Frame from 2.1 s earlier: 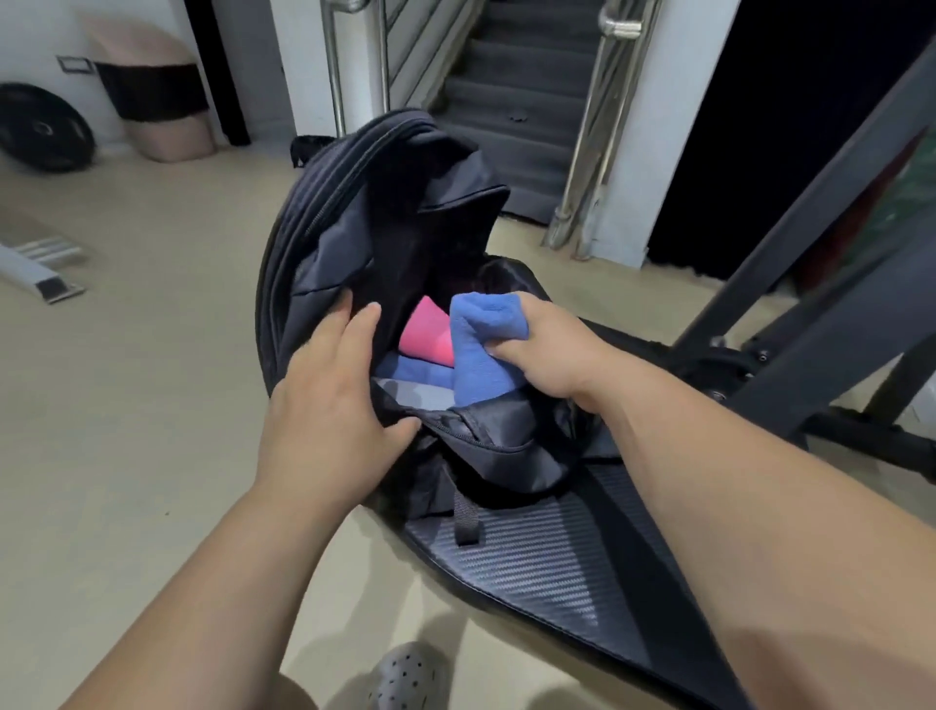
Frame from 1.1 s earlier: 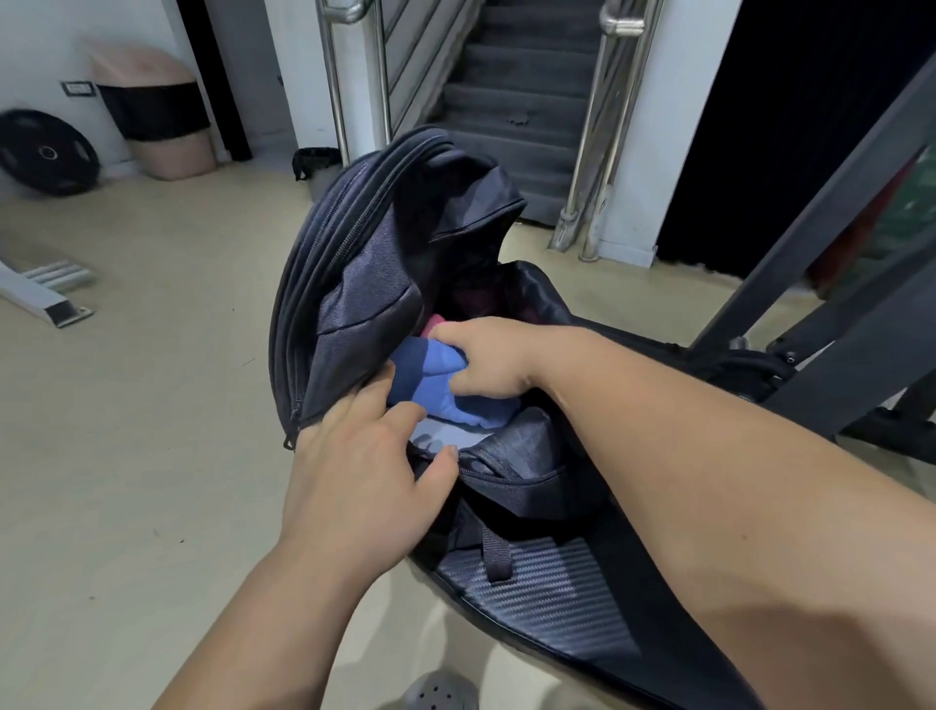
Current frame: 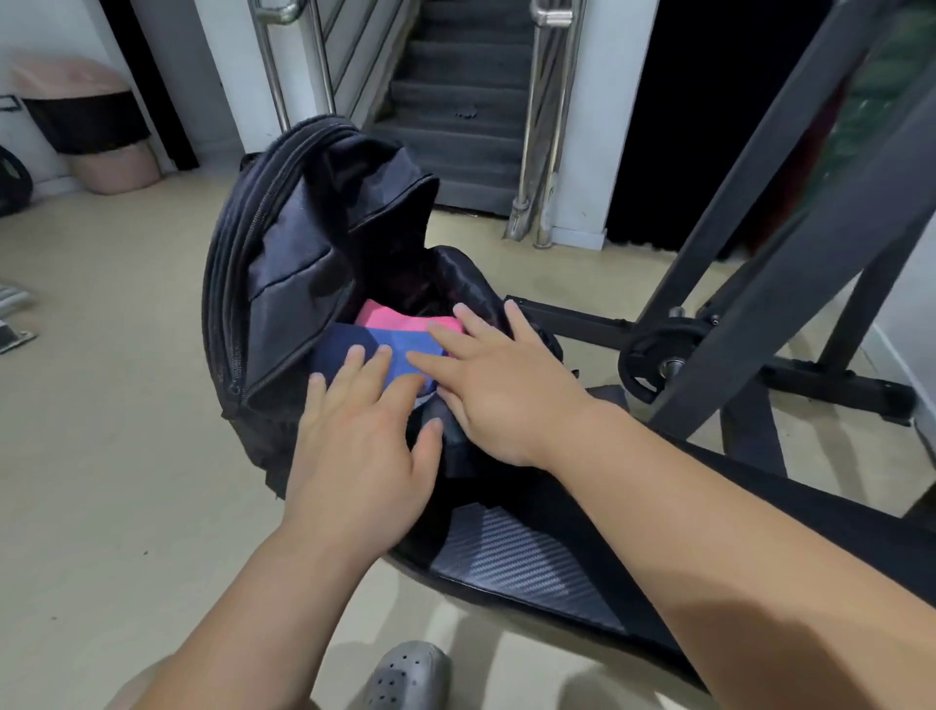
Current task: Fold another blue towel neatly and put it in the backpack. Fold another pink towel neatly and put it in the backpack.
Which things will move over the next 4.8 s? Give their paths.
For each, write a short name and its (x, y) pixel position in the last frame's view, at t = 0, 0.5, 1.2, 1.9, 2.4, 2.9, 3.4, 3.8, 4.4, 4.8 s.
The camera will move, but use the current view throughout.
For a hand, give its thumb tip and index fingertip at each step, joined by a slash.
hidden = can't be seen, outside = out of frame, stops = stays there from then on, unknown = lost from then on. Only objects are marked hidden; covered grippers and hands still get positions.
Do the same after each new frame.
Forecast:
pink towel: hidden outside outside outside (930, 634) (897, 617) (878, 617) (917, 642) (862, 522) outside
left hand: (431, 425)/(418, 388) (772, 637)/(714, 563) outside/(875, 605) (792, 654)/(761, 589) (746, 617)/(721, 583) (693, 573)/(698, 558) (683, 567)/(668, 552) (648, 529)/(658, 513) (694, 373)/(675, 399) (732, 297)/(727, 308)
right hand: (437, 380)/(407, 345) (786, 564)/(775, 509) outside (832, 686)/(792, 639) (881, 649)/(868, 629) (873, 635)/(915, 658) (917, 647)/(921, 635) outside outside outside

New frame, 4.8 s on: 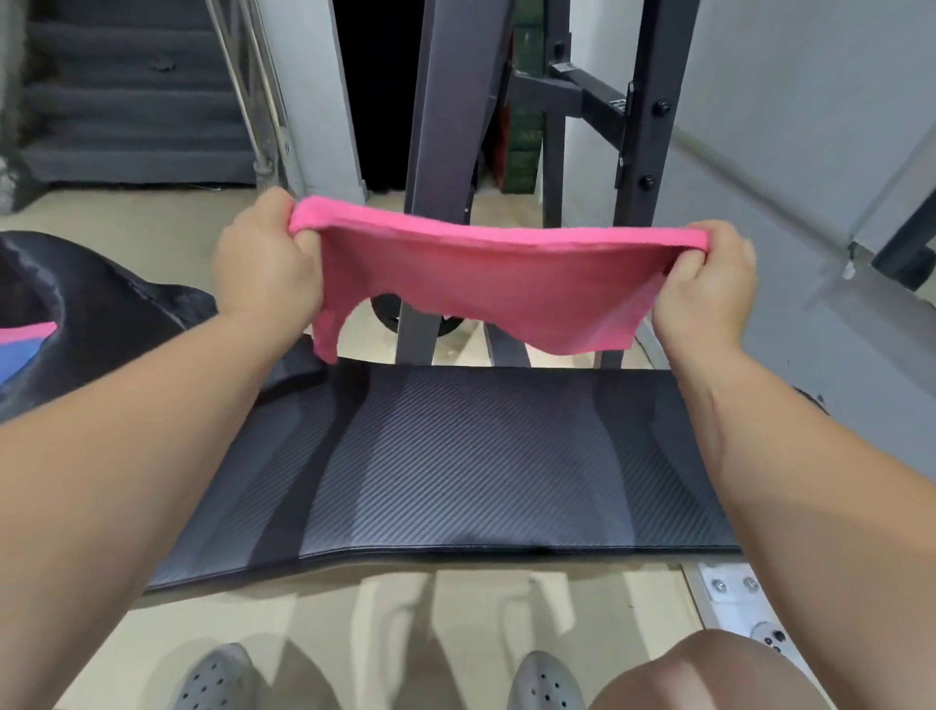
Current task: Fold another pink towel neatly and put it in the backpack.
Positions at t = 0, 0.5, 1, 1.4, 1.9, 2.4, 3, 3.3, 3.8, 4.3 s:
pink towel: (490, 281) (500, 427) (489, 444) (492, 447) (513, 467) (528, 466) (528, 466) (528, 466) (523, 469) (577, 465)
left hand: (292, 222)/(297, 233) (298, 507)/(315, 503) (307, 499)/(294, 519) (403, 499)/(390, 444) (426, 511)/(397, 482) (377, 477)/(336, 423) (283, 525)/(234, 534) (287, 529)/(252, 544) (257, 517)/(244, 515) (424, 482)/(405, 487)
right hand: (704, 257)/(682, 240) (711, 488)/(694, 485) (613, 510)/(642, 488) (552, 457)/(584, 416) (565, 456)/(601, 420) (481, 470)/(519, 404) (296, 436)/(314, 404) (268, 461)/(295, 436) (298, 408)/(292, 392) (435, 394)/(448, 387)

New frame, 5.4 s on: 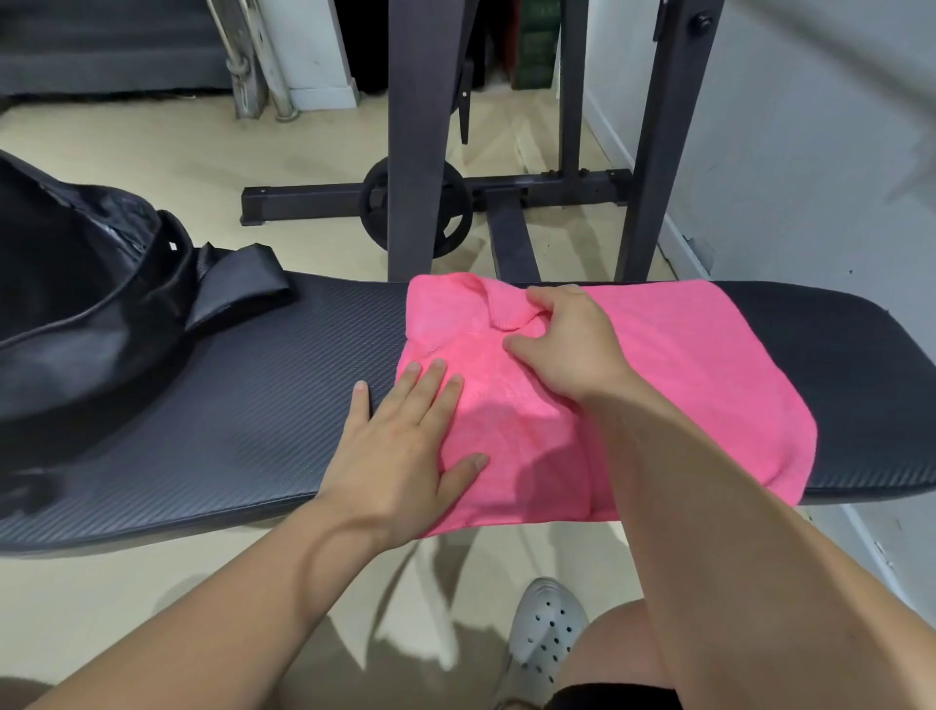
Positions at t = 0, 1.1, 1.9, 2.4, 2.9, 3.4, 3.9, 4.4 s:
pink towel: (592, 398) (520, 398) (491, 397) (494, 374) (499, 378) (519, 391) (402, 395) (382, 393)
left hand: (481, 451)/(456, 370) (448, 413)/(406, 331) (444, 479)/(434, 476) (581, 441)/(567, 451) (614, 420)/(594, 440) (589, 420)/(554, 364) (436, 436)/(408, 360) (454, 462)/(434, 381)
right hand: (511, 342)/(524, 302) (506, 335)/(538, 303) (426, 308)/(443, 291) (571, 264)/(556, 266) (614, 262)/(610, 239) (627, 301)/(633, 289) (545, 303)/(550, 299) (454, 405)/(490, 403)

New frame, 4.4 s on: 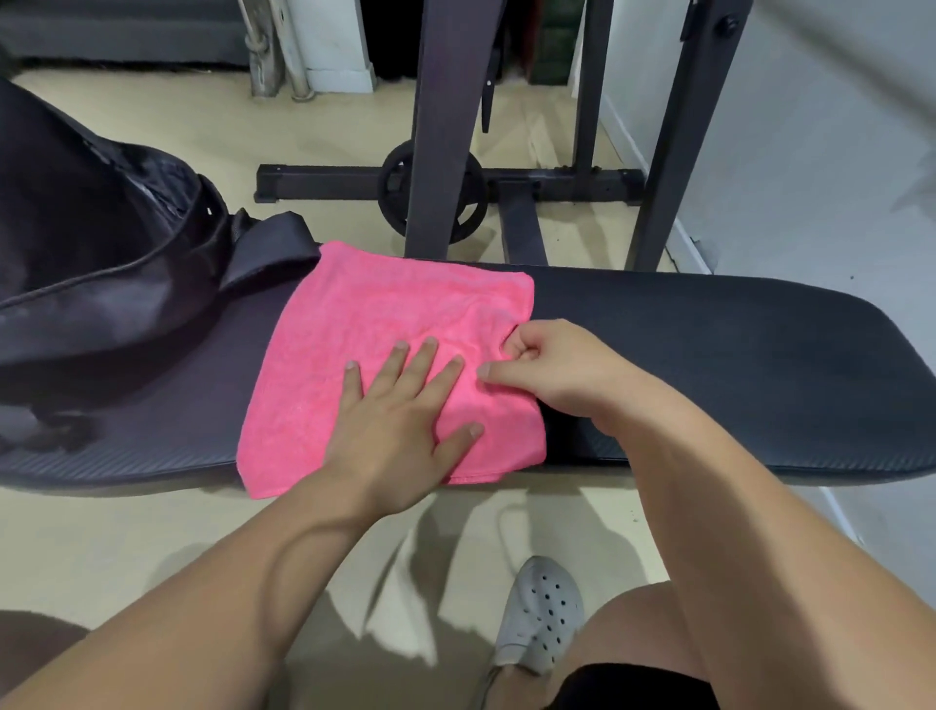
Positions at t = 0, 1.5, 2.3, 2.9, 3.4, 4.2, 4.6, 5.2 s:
pink towel: (398, 366) (405, 370) (428, 373) (447, 388) (449, 397) (432, 340) (423, 359) (426, 368)
left hand: (475, 424)/(457, 351) (514, 450)/(505, 453) (439, 350)/(411, 299) (431, 330)/(392, 284) (379, 305)/(377, 278) (329, 243)/(338, 234) (282, 343)/(289, 342) (297, 403)/(297, 403)
right hand: (477, 372)/(511, 372) (503, 320)/(502, 278) (451, 333)/(471, 284) (494, 294)/(517, 305) (546, 300)/(526, 287) (553, 254)/(536, 246) (535, 390)/(526, 385) (549, 408)/(529, 423)

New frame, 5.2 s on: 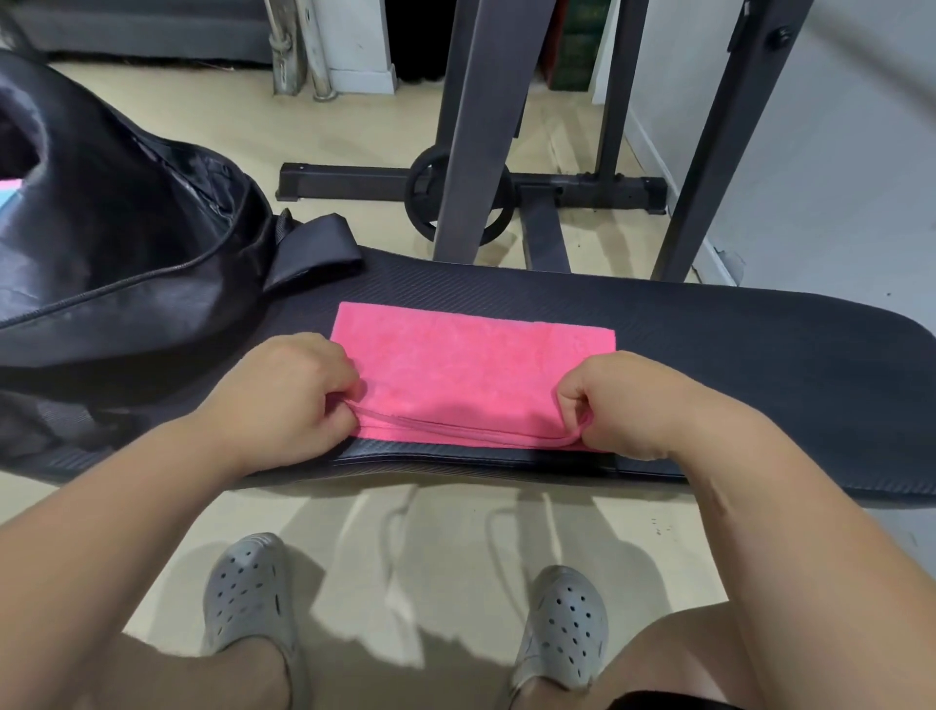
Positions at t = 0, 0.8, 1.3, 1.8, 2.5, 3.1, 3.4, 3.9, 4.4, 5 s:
pink towel: (471, 376) (476, 378) (476, 378) (478, 379) (514, 356) (546, 369) (531, 369) (527, 366) (503, 373) (504, 388)
left hand: (346, 409)/(343, 409) (433, 362)/(397, 307) (362, 359)/(317, 356) (357, 361)/(345, 368) (457, 244)/(447, 184) (550, 305)/(557, 298) (574, 363)/(538, 303) (574, 384)/(531, 306) (491, 389)/(445, 332) (486, 390)/(469, 305)
right hand: (599, 422)/(580, 437) (465, 373)/(493, 313) (470, 363)/(502, 297) (438, 381)/(483, 313) (607, 279)/(575, 322) (571, 337)/(589, 300) (576, 355)/(595, 294) (559, 349)/(547, 314) (546, 379)/(609, 404) (541, 391)/(539, 304)

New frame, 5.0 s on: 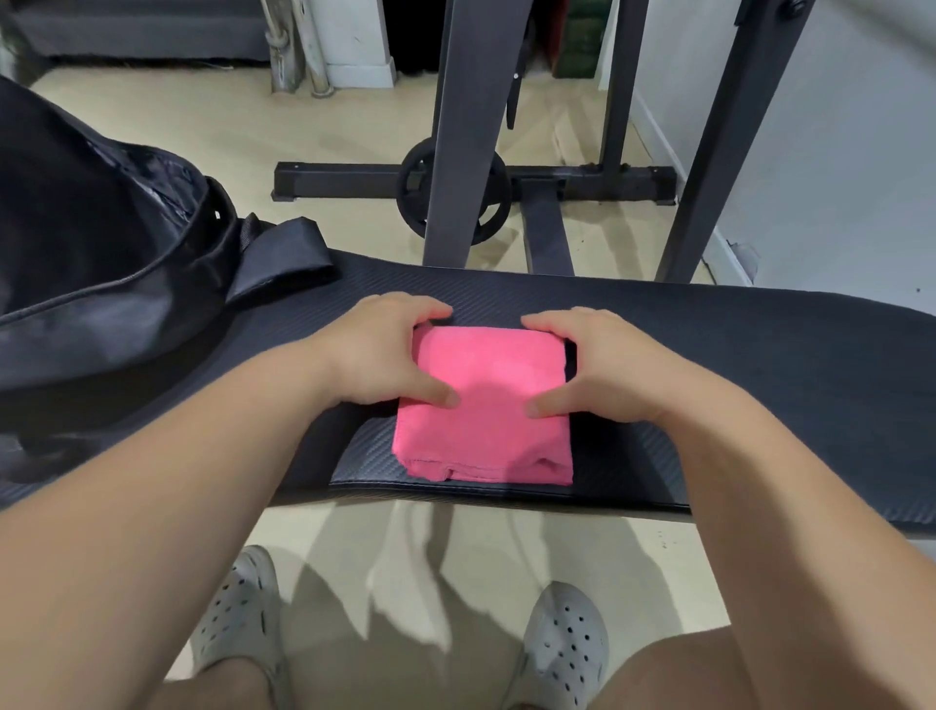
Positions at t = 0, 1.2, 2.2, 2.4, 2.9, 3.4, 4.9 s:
pink towel: (484, 404) (478, 385) (468, 411) (449, 435) (205, 244) outside outside
black backpack: (105, 263) (105, 263) (105, 263) (105, 263) (105, 263) outside (85, 302)
left hand: (460, 408)/(447, 313) (479, 462)/(462, 349) (471, 415)/(451, 341) (419, 450)/(394, 415) (157, 280)/(132, 232) outside outside
right hand: (521, 408)/(522, 311) (491, 392)/(493, 380) (481, 422)/(483, 353) (445, 458)/(473, 396) (135, 197)/(222, 113) outside outside

